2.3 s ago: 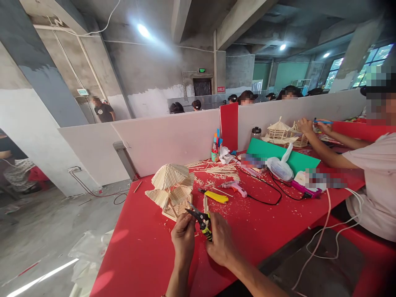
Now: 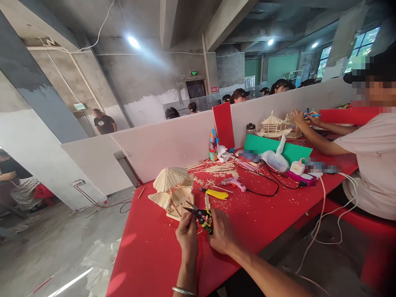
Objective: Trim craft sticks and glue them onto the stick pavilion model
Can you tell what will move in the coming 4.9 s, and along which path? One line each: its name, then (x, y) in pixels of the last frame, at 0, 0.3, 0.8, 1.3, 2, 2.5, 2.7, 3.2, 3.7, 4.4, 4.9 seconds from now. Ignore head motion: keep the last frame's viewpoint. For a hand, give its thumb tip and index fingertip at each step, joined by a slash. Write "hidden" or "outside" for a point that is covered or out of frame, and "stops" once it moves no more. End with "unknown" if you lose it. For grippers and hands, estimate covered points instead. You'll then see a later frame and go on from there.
left hand: (196, 214)/(197, 219) (195, 214)/(196, 218) (195, 214)/(196, 217) (196, 214)/(196, 217) (198, 215)/(199, 216) (198, 215)/(198, 214) (198, 215)/(198, 214) (198, 215)/(198, 214) (198, 215)/(199, 216) (195, 213)/(194, 210) (194, 213)/(193, 211)

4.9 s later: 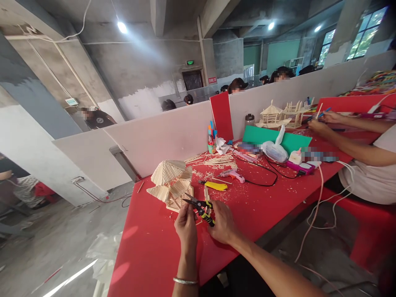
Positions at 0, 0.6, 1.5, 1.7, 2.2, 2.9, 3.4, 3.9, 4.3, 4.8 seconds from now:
right hand: (211, 224)/(207, 205) (211, 224)/(207, 208) (211, 224)/(207, 210) (210, 225)/(208, 212) (211, 223)/(207, 206) (211, 224)/(207, 210) (211, 224)/(209, 213) (211, 225)/(209, 214) (212, 223)/(210, 213) (212, 223)/(207, 206)

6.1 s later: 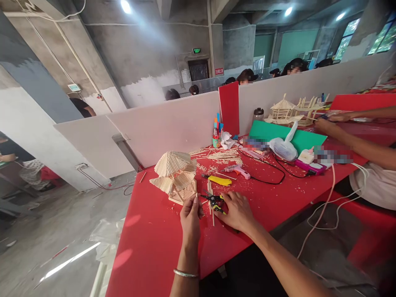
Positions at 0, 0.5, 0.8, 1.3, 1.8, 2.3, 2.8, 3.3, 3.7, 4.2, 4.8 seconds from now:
yellow utility knife: (219, 180) (212, 179) (211, 183) (212, 186) (211, 192) (211, 192) (210, 192) (211, 192) (212, 188) (211, 191) (211, 191)
left hand: (198, 197)/(199, 195) (194, 196)/(196, 201) (193, 196)/(194, 197) (192, 196)/(192, 198) (193, 196)/(193, 196) (193, 196)/(195, 197) stops
right hand: (217, 209)/(221, 196) (215, 182)/(215, 178) (219, 184)/(214, 180) (216, 189)/(208, 183) (208, 195)/(205, 193) (208, 195)/(205, 194) (208, 195)/(206, 194) (208, 195)/(206, 194) (210, 191)/(208, 188) (209, 195)/(207, 191) (209, 194)/(208, 189)

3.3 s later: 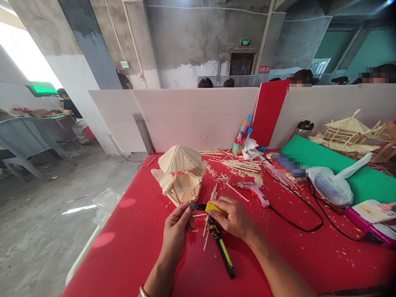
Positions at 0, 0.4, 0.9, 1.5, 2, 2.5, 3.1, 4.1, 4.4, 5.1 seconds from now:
yellow utility knife: (213, 209) (217, 204) (213, 208) (214, 208) (221, 198) (217, 202) (215, 205) (213, 211) stops
left hand: (192, 208)/(194, 204) (194, 208)/(193, 205) (192, 207)/(192, 206) (192, 207)/(193, 207) (191, 207)/(192, 207) (193, 208)/(193, 207) (192, 207)/(193, 207) (186, 205)/(184, 212) stops
right hand: (209, 210)/(207, 206) (213, 206)/(211, 200) (209, 211)/(209, 204) (210, 209)/(211, 202) (218, 200)/(218, 194) (214, 205)/(214, 197) (213, 207)/(213, 199) (210, 214)/(210, 206) stops

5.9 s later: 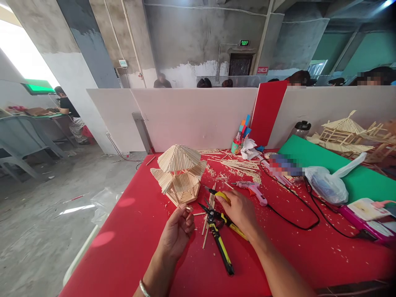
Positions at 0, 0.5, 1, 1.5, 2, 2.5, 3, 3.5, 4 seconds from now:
yellow utility knife: (221, 196) (221, 202) (229, 203) stops
short wooden craft stick: (187, 208) (189, 207) (200, 212) (195, 209) (198, 210) (198, 210) (197, 211) stops
left hand: (188, 206)/(185, 210) (190, 206)/(188, 210) (200, 210)/(198, 214) (195, 207)/(193, 211) (198, 209)/(196, 214) (199, 210)/(197, 213) (198, 210)/(196, 214) stops
right hand: (218, 196)/(221, 194) (216, 199)/(213, 199) (202, 214)/(200, 211) (208, 208)/(209, 214) (204, 213)/(203, 213) (204, 213)/(202, 214) (202, 216)/(199, 215) (201, 214)/(197, 214) (200, 215)/(196, 214)

